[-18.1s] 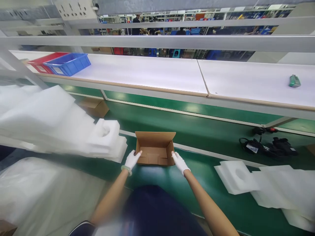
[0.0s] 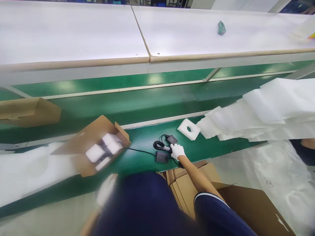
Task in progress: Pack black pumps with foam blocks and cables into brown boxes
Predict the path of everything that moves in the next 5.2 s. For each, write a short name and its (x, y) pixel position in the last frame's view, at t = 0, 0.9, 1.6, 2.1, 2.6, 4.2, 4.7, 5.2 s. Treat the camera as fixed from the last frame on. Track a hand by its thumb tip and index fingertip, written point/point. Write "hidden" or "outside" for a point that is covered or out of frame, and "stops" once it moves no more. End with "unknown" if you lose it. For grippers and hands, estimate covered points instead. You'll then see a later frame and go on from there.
open brown cardboard box: (98, 147) (98, 147) (98, 147) (98, 147) (98, 147) (103, 142) (109, 138) (109, 138)
black pump with white foam blocks: (104, 150) (104, 150) (104, 150) (104, 150) (104, 150) (104, 149) (108, 143) (106, 144)
coiled black cable: (164, 147) (158, 176) (131, 159) (117, 134) (119, 133) (126, 136) stops
black control box with red connector: (172, 140) hidden hidden (130, 161) (132, 153) stops
right hand: (174, 154)/(172, 147) (173, 193)/(162, 175) (123, 165)/(123, 146) (111, 132)/(107, 124) (116, 130)/(113, 124) (126, 134)/(128, 128) unknown

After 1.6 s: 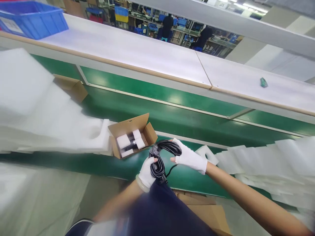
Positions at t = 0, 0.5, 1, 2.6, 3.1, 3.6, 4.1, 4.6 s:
open brown cardboard box: (132, 138) (132, 138) (132, 138) (134, 134) (141, 132) stops
coiled black cable: (162, 157) (145, 132) (143, 133) (149, 135) stops
flat black power adapter: (149, 159) (149, 159) (149, 159) (149, 159) (149, 159) (149, 159) (152, 162) (156, 173)
black control box with red connector: hidden (154, 160) (157, 154) (157, 154) (157, 154) (155, 156) (168, 149) (156, 155)
left hand: (157, 159)/(157, 159) (146, 133)/(149, 130) (148, 135)/(146, 132) (136, 135)/(133, 133) (143, 132)/(138, 131) unknown
right hand: (168, 155)/(166, 141) (148, 129)/(147, 121) (147, 129)/(145, 124) (154, 136)/(155, 132) unknown

